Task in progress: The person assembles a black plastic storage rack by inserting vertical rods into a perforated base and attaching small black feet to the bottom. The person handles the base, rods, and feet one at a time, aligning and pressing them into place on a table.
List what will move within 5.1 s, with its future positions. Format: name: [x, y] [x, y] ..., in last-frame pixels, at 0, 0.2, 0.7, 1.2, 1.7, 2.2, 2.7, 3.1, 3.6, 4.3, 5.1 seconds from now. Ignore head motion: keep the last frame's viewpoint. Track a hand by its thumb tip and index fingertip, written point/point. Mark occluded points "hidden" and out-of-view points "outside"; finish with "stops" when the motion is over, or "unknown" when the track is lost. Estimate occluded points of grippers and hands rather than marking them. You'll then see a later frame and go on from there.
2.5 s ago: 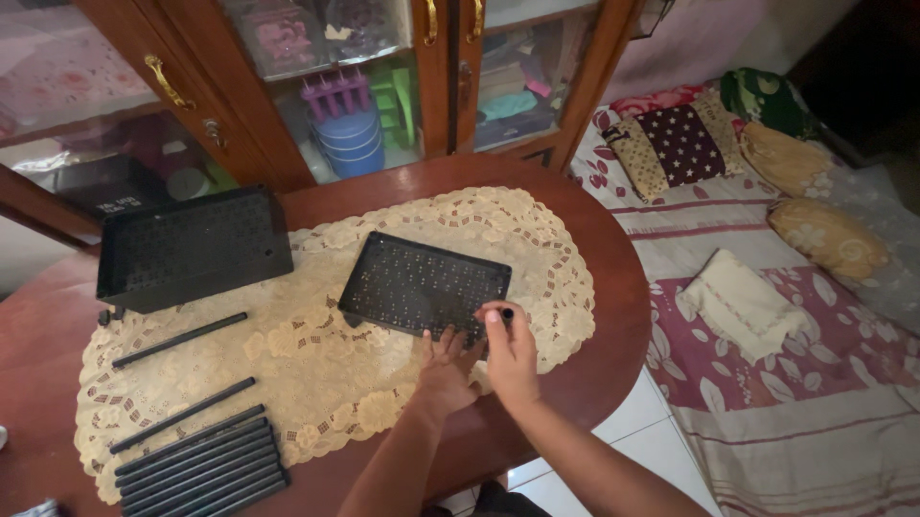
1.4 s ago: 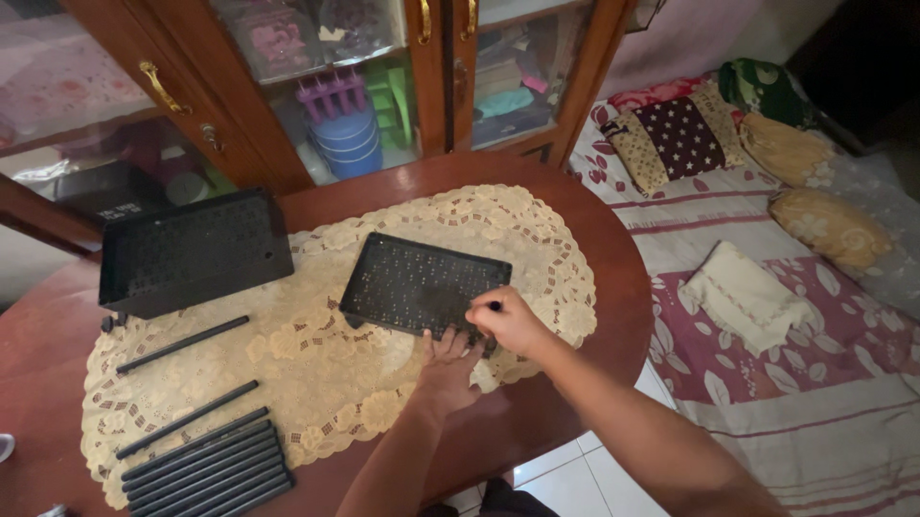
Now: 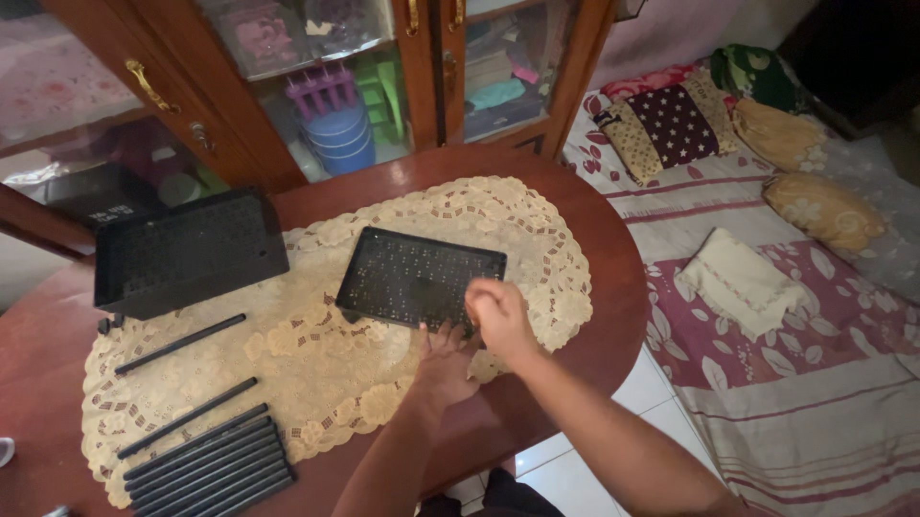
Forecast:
black plastic rod: [476, 322] [489, 318] [502, 308] [477, 315] [429, 340] [270, 393] [206, 423] [205, 428] [201, 432] stops
left hand: [474, 382]/[478, 331] [477, 383]/[478, 332] [462, 354]/[460, 333] [406, 327]/[417, 343] [355, 349]/[367, 350] [195, 424]/[199, 428] [150, 460]/[135, 456] [158, 463]/[133, 460] [164, 458]/[129, 461] [161, 457]/[121, 472] [384, 411]/[377, 388]
right hand: [479, 297]/[475, 313] [491, 274]/[486, 288] [556, 248]/[557, 266] [554, 284]/[537, 294] [507, 320]/[502, 315] [357, 358]/[359, 355] [288, 385]/[296, 380] [282, 396]/[289, 388] [274, 396]/[279, 391] [336, 371]/[337, 364] [442, 331]/[440, 321]

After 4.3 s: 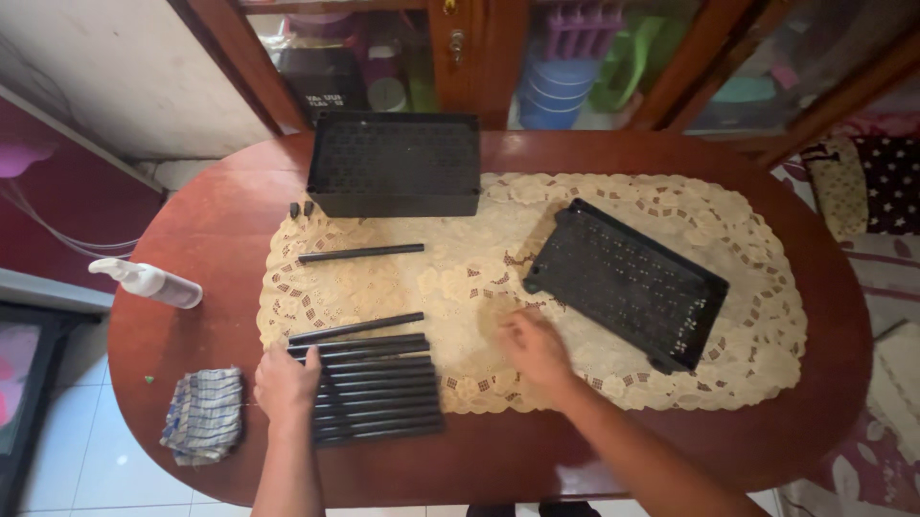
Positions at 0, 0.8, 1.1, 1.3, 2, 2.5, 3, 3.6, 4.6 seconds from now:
black perforated base tray: [628, 283] [623, 281] [616, 277] [608, 278] [626, 266] [708, 203] [732, 251] [731, 255] outside
black caster wheel: [532, 284] [532, 284] [532, 284] [536, 285] [556, 271] [678, 99] [752, 101] [772, 127] outside
black caster wheel: hidden hidden hidden hidden hidden [717, 96] outside outside outside
left hand: [316, 349]/[279, 348] [535, 391]/[528, 363] [556, 310]/[553, 311] [558, 298]/[557, 305] [585, 277]/[577, 279] [610, 209]/[570, 186] [714, 208]/[700, 183] [748, 233]/[733, 210] [850, 309]/[823, 290]
right hand: [503, 334]/[503, 327] [610, 332]/[609, 321] [609, 335]/[604, 322] [608, 341]/[603, 332] [635, 327]/[633, 313] [788, 248]/[766, 234] [810, 266]/[769, 260] [791, 268]/[749, 258] outside

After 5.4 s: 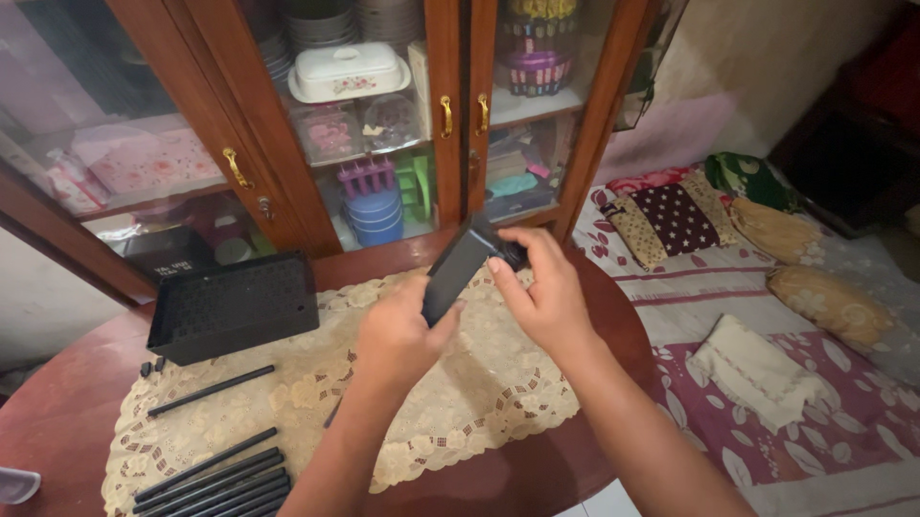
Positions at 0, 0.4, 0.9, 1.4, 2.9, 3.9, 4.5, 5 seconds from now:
black perforated base tray: [454, 273] [457, 276] [455, 284] [447, 273] [446, 268] [448, 266] [446, 271] [450, 299]
black caster wheel: [510, 256] [492, 286] [492, 292] [489, 293] [485, 290] [483, 292] [484, 303] [490, 296]
left hand: [459, 304]/[436, 287] [471, 307]/[456, 286] [467, 304]/[460, 290] [458, 277]/[446, 297] [452, 276]/[436, 292] [452, 274]/[432, 293] [448, 277]/[434, 295] [451, 285]/[436, 305]
right hand: [495, 263]/[505, 235] [501, 264]/[491, 267] [487, 284]/[484, 285] [475, 290]/[474, 292] [471, 290]/[477, 278] [467, 287]/[472, 276] [484, 270]/[471, 299] [476, 291]/[479, 306]

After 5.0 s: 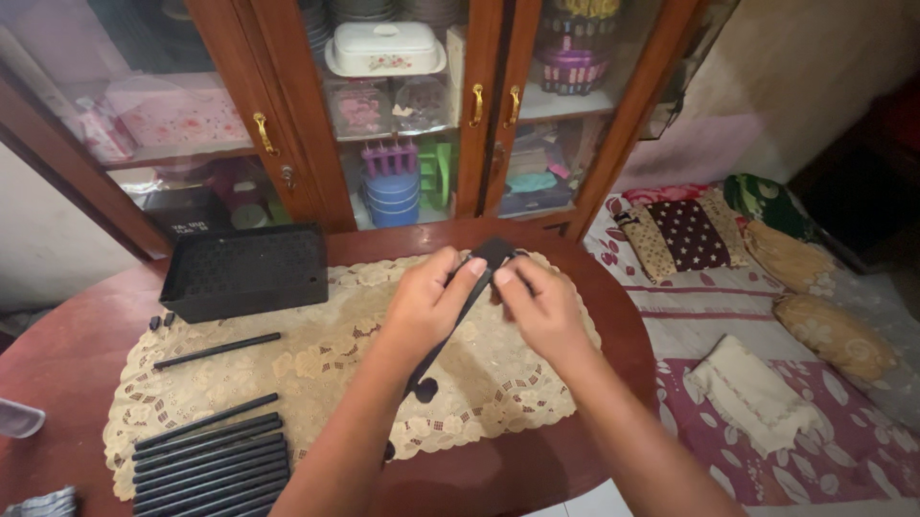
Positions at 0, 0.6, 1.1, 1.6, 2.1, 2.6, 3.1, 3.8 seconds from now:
black perforated base tray: [474, 280] [478, 268] [471, 269] [469, 267] [454, 268] [382, 326] [235, 417] outside
black caster wheel: [513, 281] [509, 303] [498, 298] [504, 305] [497, 317] [470, 319] [423, 377] [344, 371]
black caster wheel: [509, 247] [515, 256] [504, 257] [510, 256] [497, 248] [440, 237] [276, 281] [185, 477]
left hand: [477, 265]/[459, 285] [478, 277]/[460, 289] [471, 280]/[451, 294] [471, 283]/[457, 284] [455, 272]/[433, 286] [363, 261]/[352, 290] [134, 367]/[163, 383] outside
right hand: [501, 275]/[501, 290] [503, 277]/[495, 301] [499, 278]/[489, 290] [499, 277]/[487, 307] [499, 288]/[485, 305] [472, 309]/[462, 298] [423, 370]/[426, 367] [344, 362]/[351, 359]

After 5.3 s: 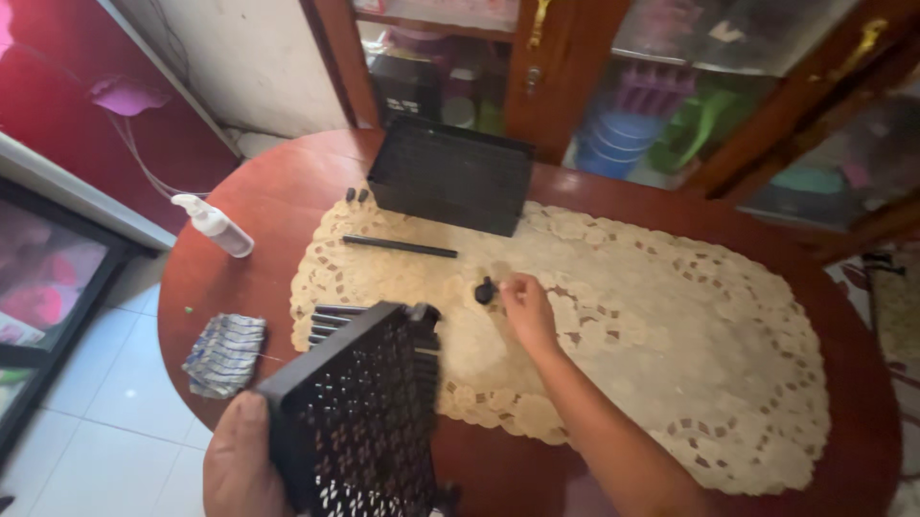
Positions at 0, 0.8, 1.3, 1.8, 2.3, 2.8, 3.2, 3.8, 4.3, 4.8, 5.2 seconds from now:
black perforated base tray: [359, 424] [687, 381] [788, 355] [798, 381] outside outside outside outside outside outside outside
black caster wheel: [424, 317] [799, 305] outside outside outside outside outside outside outside outside [914, 368]
left hand: [249, 409]/[283, 396] [654, 327]/[627, 360] [827, 336]/[802, 357] outside/[881, 335] outside/[902, 327] outside outside outside outside outside outside/[901, 314]
right hand: [505, 286]/[515, 279] [781, 317]/[803, 281] [894, 338]/outside [900, 346]/outside outside/[914, 339] outside outside outside outside/[919, 321] outside outside/[904, 333]

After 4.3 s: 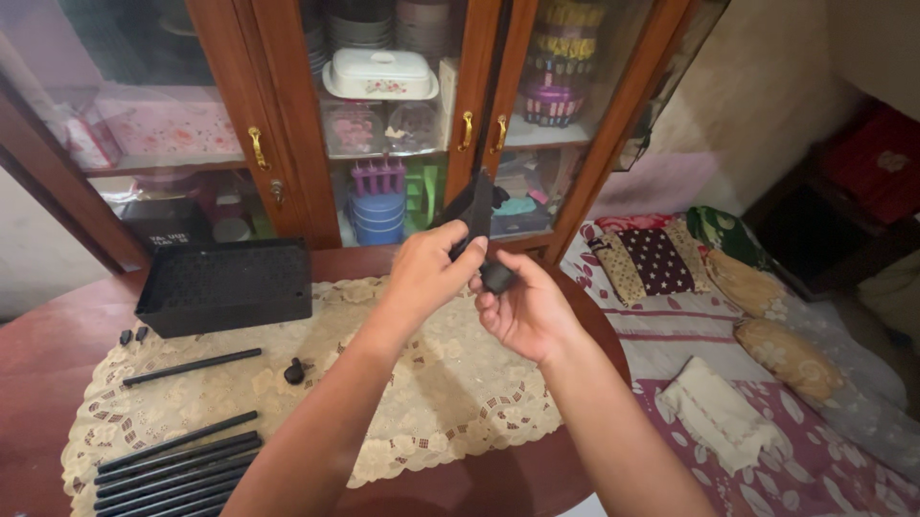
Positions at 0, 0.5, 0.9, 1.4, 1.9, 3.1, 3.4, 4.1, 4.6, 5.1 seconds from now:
black perforated base tray: [471, 223] [478, 232] [482, 234] [476, 252] [478, 252] [448, 307] [442, 306] [382, 317] [303, 329] [181, 366]
black caster wheel: [496, 276] [501, 277] [491, 294] [503, 283] [503, 290] [491, 292] [488, 291] [508, 283] [447, 308] [354, 390]
left hand: [481, 242]/[468, 257] [481, 244]/[466, 260] [485, 250]/[463, 267] [487, 250]/[479, 265] [487, 254]/[477, 269] [469, 252]/[459, 275] [470, 253]/[464, 273] [371, 264]/[369, 289] [264, 285]/[263, 314] [111, 356]/[132, 364]
right hand: [505, 251]/[486, 268] [491, 270]/[495, 263] [496, 264]/[482, 278] [487, 275]/[493, 283] [487, 282]/[495, 279] [474, 292]/[486, 280] [472, 290]/[482, 278] [534, 262]/[510, 259] [462, 293]/[442, 295] [344, 400]/[354, 387]

